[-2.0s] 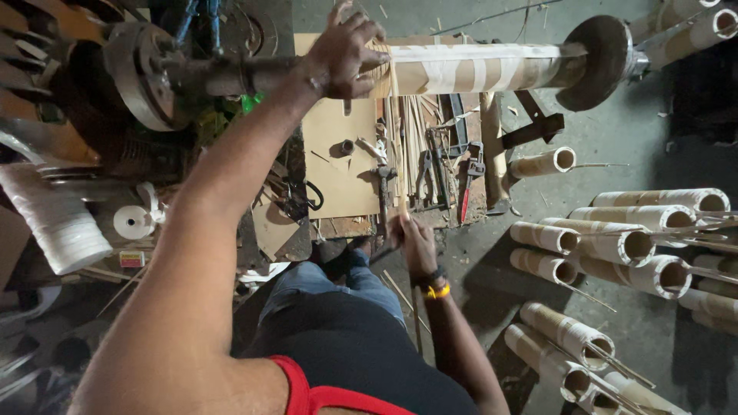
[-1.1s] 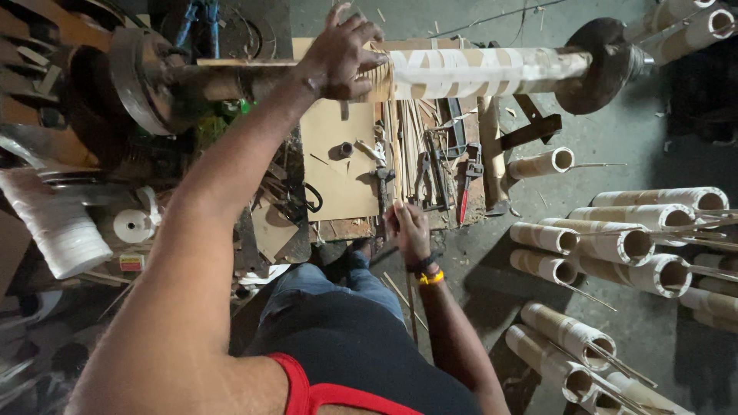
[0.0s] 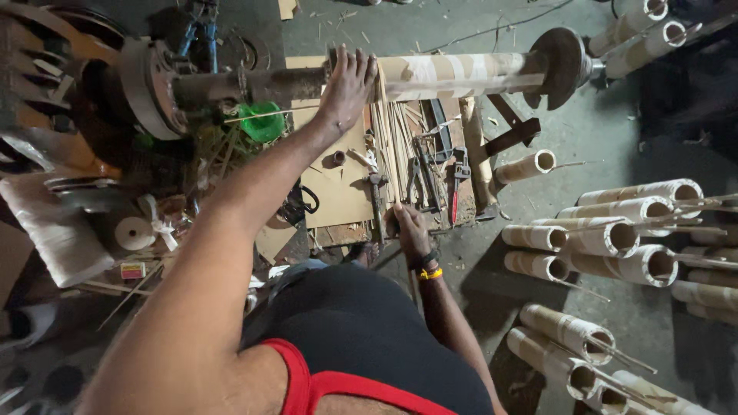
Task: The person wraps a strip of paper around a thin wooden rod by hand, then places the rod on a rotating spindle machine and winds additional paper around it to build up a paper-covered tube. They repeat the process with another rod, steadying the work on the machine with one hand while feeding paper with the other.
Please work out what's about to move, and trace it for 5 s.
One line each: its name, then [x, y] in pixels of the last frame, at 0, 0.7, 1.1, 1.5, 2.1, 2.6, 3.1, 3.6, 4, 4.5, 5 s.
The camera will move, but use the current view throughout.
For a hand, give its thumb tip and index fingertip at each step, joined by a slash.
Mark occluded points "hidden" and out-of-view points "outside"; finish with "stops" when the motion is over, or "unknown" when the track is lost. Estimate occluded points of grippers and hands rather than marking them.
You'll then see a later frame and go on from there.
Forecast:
right hand: [397, 199]/[384, 217] [396, 184]/[384, 202] [396, 192]/[384, 210] [388, 167]/[372, 184] [385, 162]/[374, 182] [391, 179]/[379, 196] [390, 166]/[378, 184] [394, 180]/[383, 197] [395, 170]/[382, 184] [395, 159]/[382, 175] [397, 165]/[387, 180]

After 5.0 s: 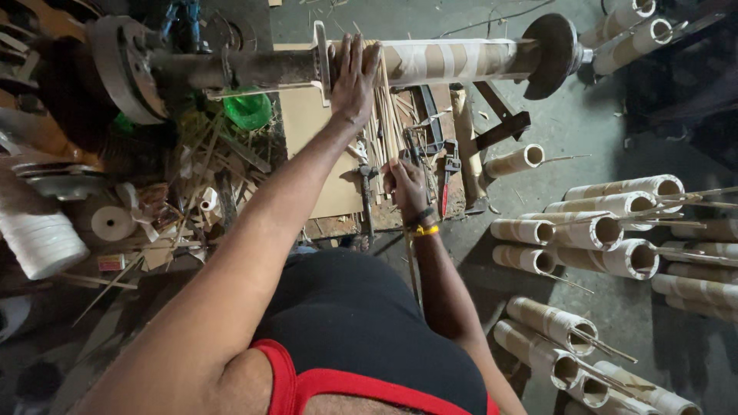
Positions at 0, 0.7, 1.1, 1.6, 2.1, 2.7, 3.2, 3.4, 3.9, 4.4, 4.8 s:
left hand: [367, 74]/[387, 22] [354, 82]/[385, 28] [366, 71]/[383, 18] [356, 83]/[383, 24] [361, 81]/[388, 30] [357, 81]/[390, 25] [361, 84]/[395, 25] [360, 88]/[397, 32] [358, 84]/[399, 31] [376, 91]/[398, 30] [368, 96]/[396, 35]
right hand: [391, 148]/[380, 164] [394, 155]/[381, 170] [390, 133]/[376, 147] [391, 137]/[377, 153] [392, 152]/[380, 168] [392, 148]/[380, 163] stops

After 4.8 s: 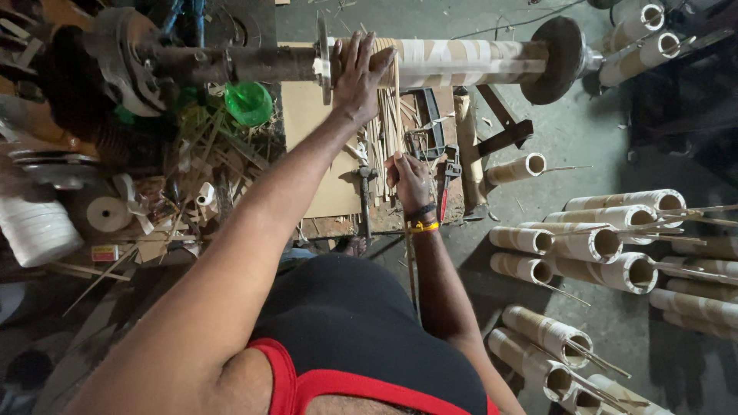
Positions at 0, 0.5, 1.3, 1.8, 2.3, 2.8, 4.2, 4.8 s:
left hand: [373, 96]/[403, 35] [369, 95]/[408, 41] [369, 89]/[407, 35] [367, 85]/[411, 34] [370, 93]/[410, 40] [379, 95]/[412, 41] [353, 99]/[364, 52] [342, 110]/[361, 65]
right hand: [394, 143]/[383, 160] [398, 144]/[385, 162] [399, 142]/[387, 159] [401, 140]/[390, 159] [403, 143]/[389, 160] [407, 141]/[394, 158] [408, 155]/[396, 169] [411, 164]/[399, 176]

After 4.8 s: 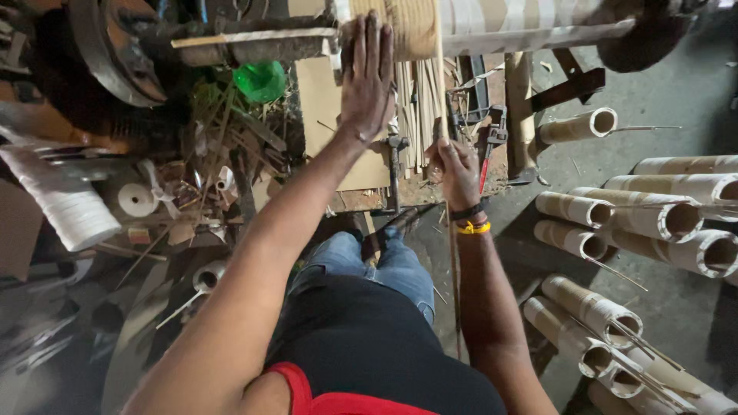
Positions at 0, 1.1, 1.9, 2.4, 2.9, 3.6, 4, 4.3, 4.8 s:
long tan paper strip: [443, 115] [443, 117] [441, 109] [443, 122] [441, 119] [447, 119] [448, 116] [446, 115] [447, 146]
left hand: [365, 77]/[386, 20] [403, 51]/outside [416, 63]/outside [414, 62]/outside [415, 72]/[443, 1] [421, 67]/outside [418, 64]/outside [417, 70]/[446, 4] unknown
right hand: [445, 141]/[430, 155] [457, 153]/[424, 157] [443, 123]/[433, 148] [449, 166]/[432, 182] [440, 152]/[426, 168] [445, 161]/[429, 176] [445, 152]/[430, 167] [445, 145]/[430, 162] [450, 161]/[433, 175]

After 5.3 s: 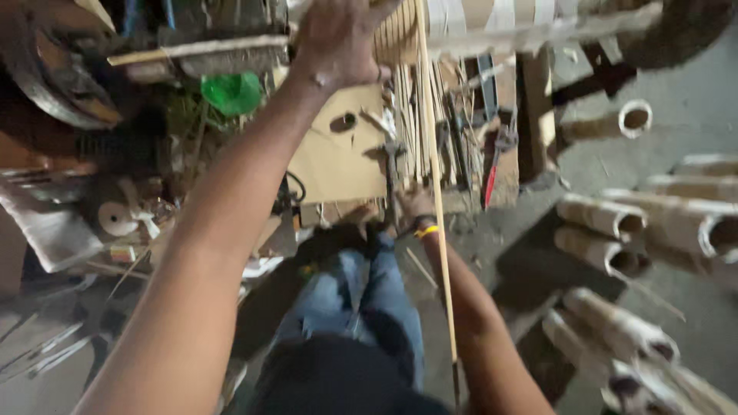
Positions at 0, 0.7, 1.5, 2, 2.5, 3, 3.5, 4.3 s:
long tan paper strip: [435, 179] [435, 179] [435, 179] [435, 179] [435, 179] [435, 179] [435, 179] [441, 157]
hammer: [391, 173] [399, 166] [514, 20] [462, 25] [528, 75] [498, 78] [487, 52] [496, 22]
right hand: [383, 180]/[405, 165] [383, 172]/[394, 176] [506, 61]/[528, 14] [467, 59]/[478, 25] [497, 108]/[503, 108] [510, 89]/[483, 91] [470, 71]/[496, 40] [477, 42]/[492, 16]

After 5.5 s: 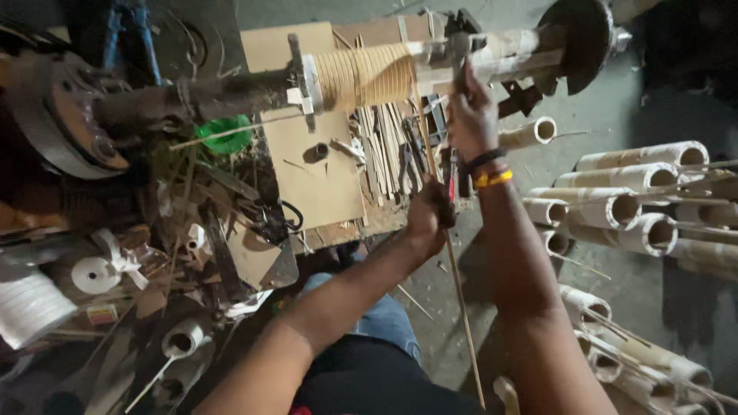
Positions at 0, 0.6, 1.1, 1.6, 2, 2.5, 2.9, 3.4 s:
long tan paper strip: [431, 167] [421, 167] [408, 169] [418, 152] [423, 157] [426, 144] [429, 155] [431, 160]
hammer: [459, 71] [414, 140] [385, 184] [385, 193] stops
tube wrapped in brown and white paper: [427, 67] [427, 67] [424, 67] [433, 61] [438, 57] [431, 58] stops
left hand: [425, 175]/[435, 196] [413, 157]/[418, 160] [385, 85]/[396, 51] [402, 72]/[412, 46] [408, 73]/[418, 42] [415, 69]/[422, 37] stops
right hand: [449, 92]/[459, 63] [402, 189]/[406, 163] [396, 178]/[383, 177] [433, 188]/[415, 200] [434, 204]/[419, 212] [432, 172]/[417, 182] [438, 199]/[422, 211] [441, 210]/[427, 222]

